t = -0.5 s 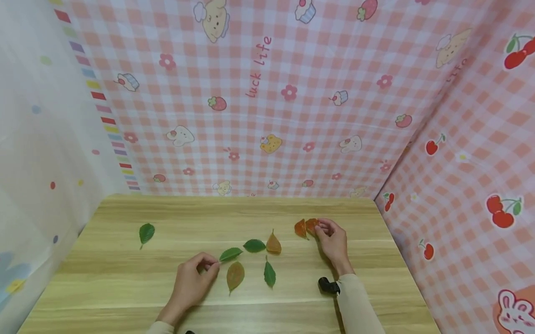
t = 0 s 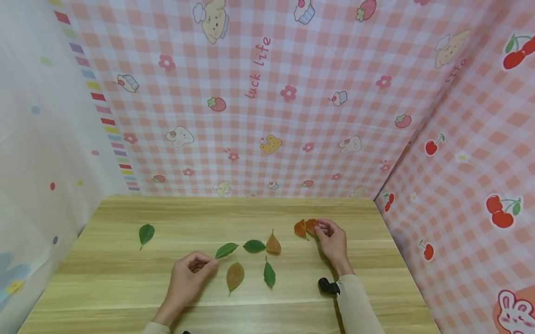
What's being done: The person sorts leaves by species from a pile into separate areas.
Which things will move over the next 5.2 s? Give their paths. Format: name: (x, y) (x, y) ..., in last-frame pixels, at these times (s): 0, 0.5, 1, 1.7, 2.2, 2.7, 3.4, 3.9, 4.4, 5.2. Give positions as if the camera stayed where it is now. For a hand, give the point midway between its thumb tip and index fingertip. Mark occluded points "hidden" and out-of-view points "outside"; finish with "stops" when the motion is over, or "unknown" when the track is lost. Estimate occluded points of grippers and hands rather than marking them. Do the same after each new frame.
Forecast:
broad green leaf: (227, 250) (224, 250) (217, 246) (195, 238) (172, 234) (166, 233) stops
left hand: (217, 258) (216, 259) (212, 252) (192, 244) (172, 240) (165, 238) stops

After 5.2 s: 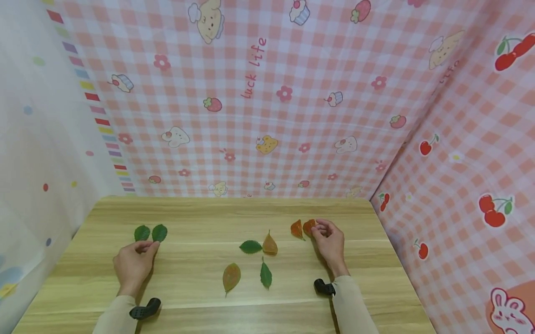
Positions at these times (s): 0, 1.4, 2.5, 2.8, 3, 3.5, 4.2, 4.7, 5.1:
oval green leaf: (251, 247) (251, 247) (251, 247) (251, 247) (251, 247) (251, 247) (251, 247) (248, 247) (241, 240)
left hand: (159, 240) (164, 245) (225, 246) (233, 247) (237, 247) (242, 244) (247, 245) (245, 243) (239, 238)
right hand: (310, 222) (316, 224) (268, 261) (245, 280) (236, 287) (227, 286) (230, 283) stops

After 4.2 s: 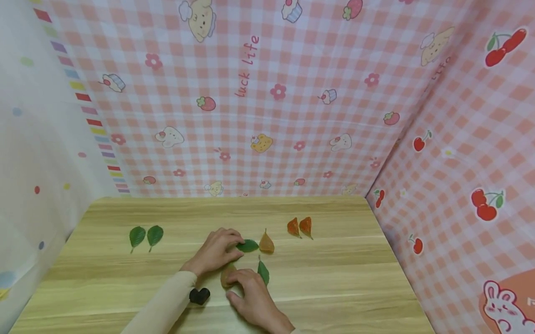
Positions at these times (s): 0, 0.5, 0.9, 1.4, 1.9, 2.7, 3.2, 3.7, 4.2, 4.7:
oval green leaf: (247, 246) (245, 246) (238, 239) (232, 244) (221, 252) (209, 253) (201, 251) (201, 250) (199, 246) (194, 243)
left hand: (244, 244) (242, 242) (235, 238) (228, 243) (221, 249) (206, 246) (198, 241) (204, 245) (201, 249) (194, 243)

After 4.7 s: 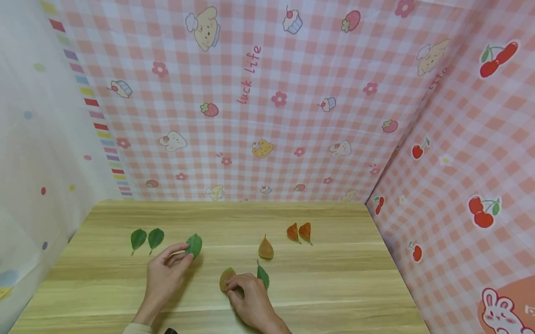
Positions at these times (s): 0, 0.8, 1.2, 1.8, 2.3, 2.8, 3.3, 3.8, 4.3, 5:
oval green leaf: (194, 246) (185, 246) (175, 243) (174, 239) stops
large orange leaf with tan underside: (227, 279) (226, 279) (226, 279) (227, 279) (226, 279) (226, 278) (232, 274) (236, 274) (241, 267) (249, 263)
left hand: (195, 246) (185, 247) (176, 244) (175, 241) stops
right hand: (227, 285) (227, 286) (227, 285) (227, 286) (227, 286) (227, 281) (235, 268) (245, 258) (245, 269) (252, 264)

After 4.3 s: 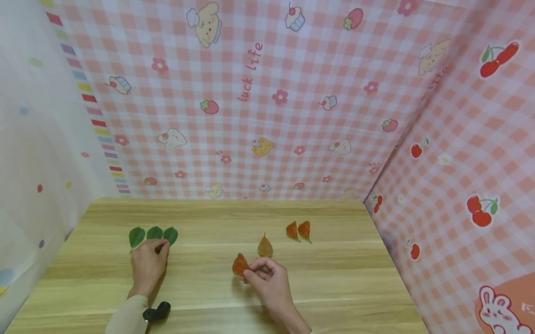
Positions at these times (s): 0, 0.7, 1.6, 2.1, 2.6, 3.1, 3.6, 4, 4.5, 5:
large orange leaf with tan underside: (241, 265) (249, 261) (298, 238) (321, 231) stops
right hand: (245, 267) (252, 262) (298, 243) (318, 236) (319, 233) (316, 234) (316, 234) (316, 234) (315, 233) (321, 230)

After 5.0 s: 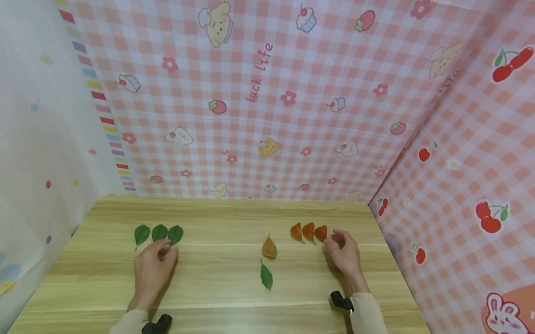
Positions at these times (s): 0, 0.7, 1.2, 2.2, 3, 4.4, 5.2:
narrow green leaf: (267, 276) (267, 276) (267, 276) (265, 282) (255, 269) (210, 249) (196, 243)
left hand: (177, 241) (229, 257) (255, 262) (263, 265) (255, 259) (216, 258) (198, 250)
right hand: (326, 232) (298, 232) (274, 237) (267, 241) stops

